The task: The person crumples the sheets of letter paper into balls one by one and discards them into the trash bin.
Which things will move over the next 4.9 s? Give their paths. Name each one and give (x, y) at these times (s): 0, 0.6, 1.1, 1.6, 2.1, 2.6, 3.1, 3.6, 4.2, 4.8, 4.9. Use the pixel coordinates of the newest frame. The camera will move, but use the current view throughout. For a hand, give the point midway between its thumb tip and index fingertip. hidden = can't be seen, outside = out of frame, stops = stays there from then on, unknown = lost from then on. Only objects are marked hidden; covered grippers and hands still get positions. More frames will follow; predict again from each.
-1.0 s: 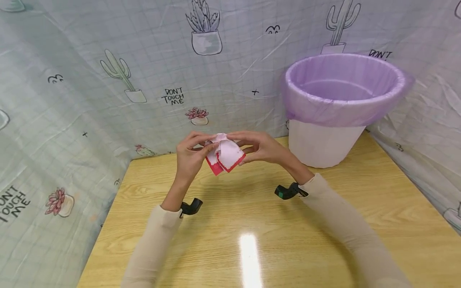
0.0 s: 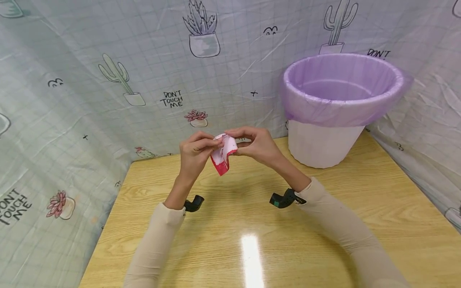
red and white letter paper: (223, 153) (225, 150) (223, 151) (223, 151) (226, 151) (231, 147) (228, 150) (226, 147) (232, 143) (236, 147) (236, 148)
left hand: (219, 145) (228, 147) (219, 144) (213, 145) (224, 143) (227, 152) (227, 143) (221, 139) (227, 139) (233, 145) (232, 144)
right hand: (228, 144) (228, 141) (226, 144) (222, 144) (229, 141) (236, 136) (232, 140) (227, 148) (230, 143) (237, 145) (236, 145)

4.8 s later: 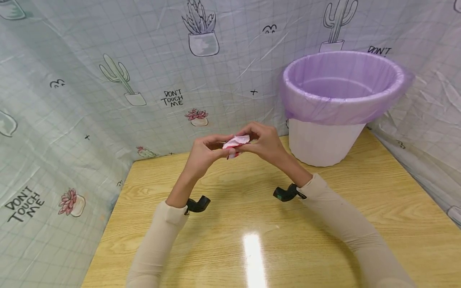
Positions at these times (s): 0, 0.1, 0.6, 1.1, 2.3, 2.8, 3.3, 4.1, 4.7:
red and white letter paper: (235, 146) (235, 146) (232, 150) (230, 152) (235, 149) (236, 146) (236, 148) (238, 142) (238, 133)
left hand: (232, 144) (231, 143) (228, 145) (226, 149) (230, 146) (235, 148) (230, 146) (232, 143) (236, 134)
right hand: (236, 143) (235, 144) (236, 147) (238, 146) (237, 145) (238, 140) (239, 142) (241, 140) (241, 130)

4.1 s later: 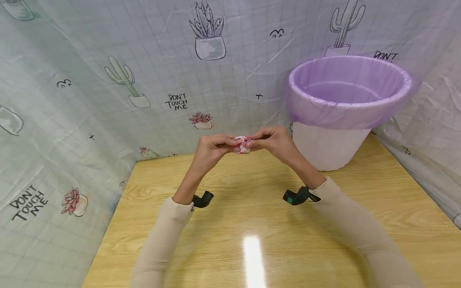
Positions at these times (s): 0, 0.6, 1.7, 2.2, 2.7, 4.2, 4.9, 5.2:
red and white letter paper: (243, 145) (244, 136) (249, 138) (249, 147) (251, 155) (250, 135) (254, 142) (257, 144)
left hand: (237, 146) (242, 137) (245, 138) (244, 153) (249, 160) (247, 143) (252, 147) (257, 149)
right hand: (247, 143) (247, 134) (250, 138) (254, 147) (259, 152) (252, 137) (255, 142) (258, 144)

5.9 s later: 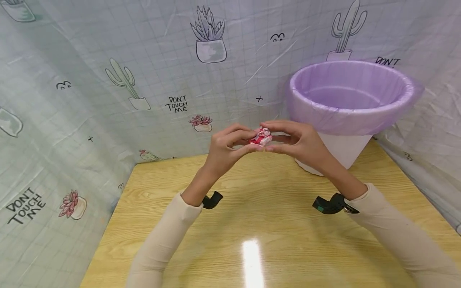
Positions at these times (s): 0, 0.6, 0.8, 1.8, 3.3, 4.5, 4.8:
red and white letter paper: (261, 138) (276, 127) (282, 122) (303, 86) (333, 50) (335, 51) hidden
left hand: (259, 144) (271, 130) (277, 124) (300, 90) (330, 53) (334, 52) unknown
right hand: (266, 137) (280, 129) (286, 125) (403, 85) (421, 93) (418, 93) unknown

